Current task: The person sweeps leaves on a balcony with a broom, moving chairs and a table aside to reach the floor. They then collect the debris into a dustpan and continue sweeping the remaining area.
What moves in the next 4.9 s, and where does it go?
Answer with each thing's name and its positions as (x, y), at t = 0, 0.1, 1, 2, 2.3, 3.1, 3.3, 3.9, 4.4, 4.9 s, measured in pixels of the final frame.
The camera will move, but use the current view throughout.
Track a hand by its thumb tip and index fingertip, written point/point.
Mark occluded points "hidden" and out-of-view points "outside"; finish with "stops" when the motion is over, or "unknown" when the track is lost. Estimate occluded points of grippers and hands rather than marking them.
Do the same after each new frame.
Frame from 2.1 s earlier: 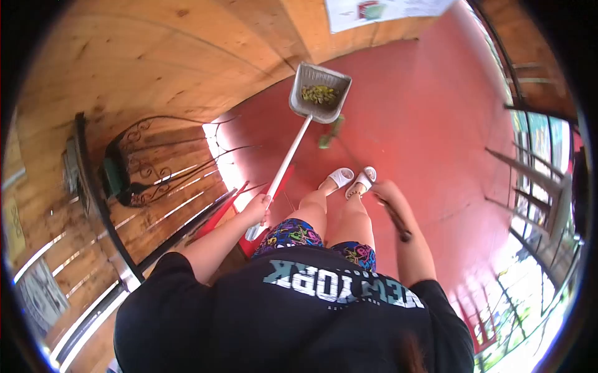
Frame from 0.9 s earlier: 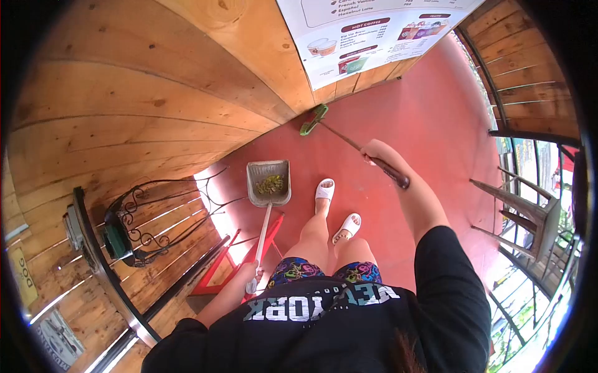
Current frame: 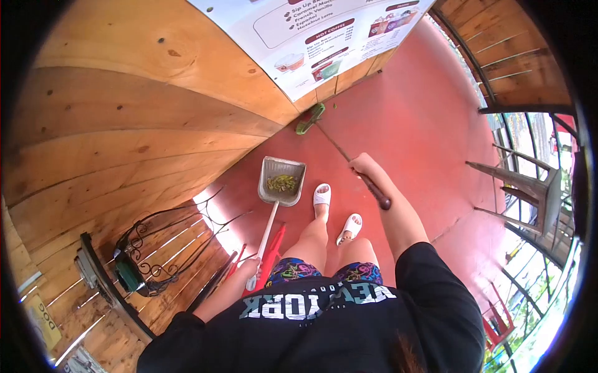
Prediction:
green broom with brown handle: (340, 150) (352, 154) (419, 245) (422, 285) (405, 251) (402, 223) (415, 229) (455, 326) (487, 312) (515, 278)
gray dustpan with white handle: (280, 189) (281, 189) (331, 172) (408, 198) (403, 189) (388, 169) (383, 171) (455, 242) (489, 254) (500, 260)
left hand: (258, 257)/(262, 265) (258, 257)/(262, 264) (273, 211)/(269, 219) (394, 186)/(387, 186) (387, 177)/(381, 178) (356, 153)/(351, 155) (348, 156)/(342, 153) (437, 232)/(432, 233) (478, 252)/(474, 250) (499, 259)/(496, 258)
right hand: (354, 167)/(357, 171) (361, 170)/(363, 174) (417, 269)/(415, 269) (409, 301)/(412, 297) (387, 265)/(385, 265) (390, 242)/(389, 238) (402, 260)/(402, 250) (445, 331)/(444, 333) (480, 319)/(479, 320) (511, 281)/(509, 283)

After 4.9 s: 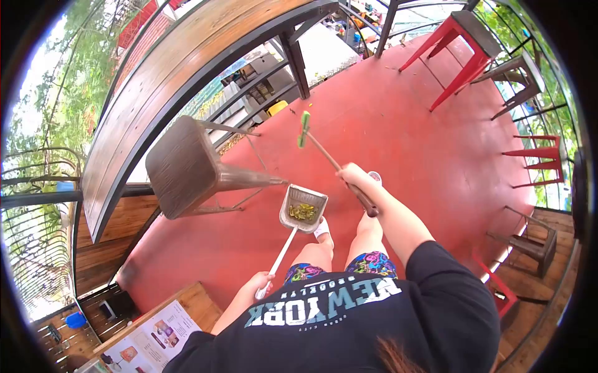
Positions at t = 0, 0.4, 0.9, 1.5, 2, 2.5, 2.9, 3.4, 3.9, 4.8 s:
green broom with brown handle: (332, 160) (359, 117) (377, 91) (420, 104) (419, 103) (429, 118) (445, 177) (408, 156) (477, 195) (469, 186)
gray dustpan with white handle: (302, 214) (319, 177) (342, 146) (345, 128) (348, 127) (351, 140) (364, 143) (363, 158) (397, 168) (412, 176)
left hand: (273, 276)/(275, 276) (298, 252)/(299, 252) (327, 210)/(326, 214) (331, 176)/(330, 182) (331, 175)/(330, 181) (328, 176)/(327, 182) (328, 170)/(324, 171) (322, 187)/(317, 186) (368, 193)/(362, 195) (395, 185)/(389, 187)
right hand: (337, 175)/(341, 179) (364, 127)/(369, 132) (390, 102)/(394, 105) (436, 117)/(436, 119) (431, 113)/(436, 116) (442, 133)/(442, 135) (453, 190)/(455, 192) (415, 171)/(417, 174) (485, 212)/(481, 209) (471, 207)/(472, 197)

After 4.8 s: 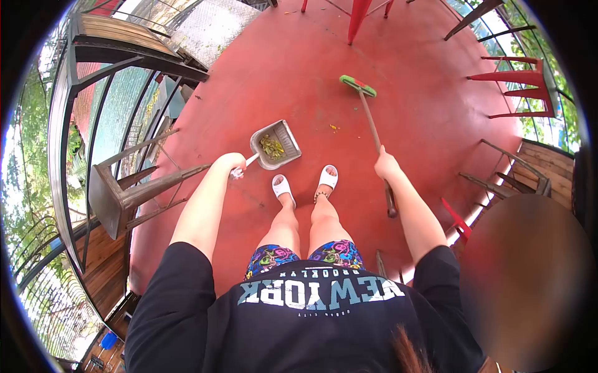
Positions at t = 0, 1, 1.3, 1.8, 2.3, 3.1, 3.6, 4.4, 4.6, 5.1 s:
green broom with brown handle: (376, 136) (298, 185) (345, 191) (275, 197) (270, 186) (366, 78) outside (413, 66) (431, 73) (424, 71)
gray dustpan with white handle: (272, 147) (268, 149) (266, 149) (263, 152) (251, 157) (252, 144) (249, 133) (267, 124) (272, 122) (283, 116)
red metal stool with dark seat: (358, 13) (358, 13) (358, 13) (358, 13) (358, 13) (358, 13) (358, 13) (358, 13) outside outside
left hand: (244, 168)/(241, 172) (235, 173)/(234, 176) (232, 176)/(232, 179) (227, 179)/(228, 183) (213, 190)/(213, 192) (220, 145)/(219, 143) (222, 107)/(223, 107) outside outside unknown
right hand: (380, 166)/(384, 151) (312, 219)/(314, 201) (346, 227)/(353, 210) (290, 235)/(292, 215) (282, 212)/(283, 201) (393, 119)/(394, 104) (315, 7)/(313, 2) (431, 111)/(436, 114) (439, 120)/(438, 132) (441, 105)/(442, 117)

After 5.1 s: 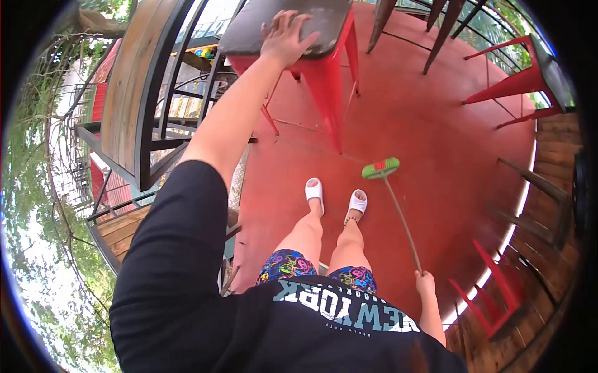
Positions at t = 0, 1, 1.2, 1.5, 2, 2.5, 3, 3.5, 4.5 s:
green broom with brown handle: (406, 224) (374, 207) (367, 204) (358, 199) (373, 152) (347, 127) (417, 191) (401, 217) (437, 210)
red metal stool with dark seat: (299, 51) (312, 48) (315, 47) (318, 46) (312, 56) (293, 66) (290, 66) (282, 66) (276, 89)

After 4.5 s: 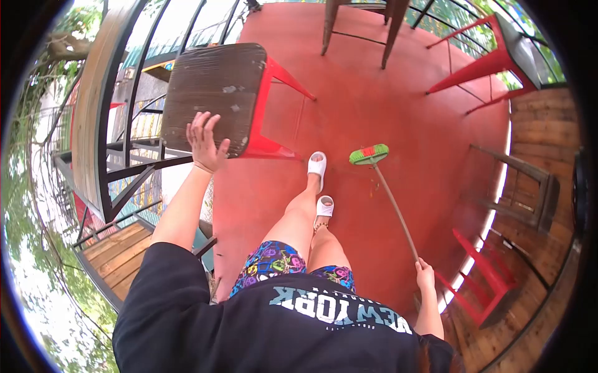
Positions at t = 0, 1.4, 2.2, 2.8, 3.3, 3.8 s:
green broom with brown handle: (396, 209) (386, 85) (366, 29) (389, 118) (392, 121) (389, 131)
red metal stool with dark seat: (229, 104) (203, 61) (255, 30) (246, 55) (247, 68) (250, 76)
left hand: (230, 140)/(216, 117) (254, 21)/(249, 18) (259, 21)/(258, 17) (260, 20)/(257, 19) stops
right hand: (418, 262)/(421, 258) (430, 108)/(430, 106) (372, 56)/(375, 56) (411, 166)/(414, 162) (411, 169)/(413, 164) (418, 188)/(419, 178)

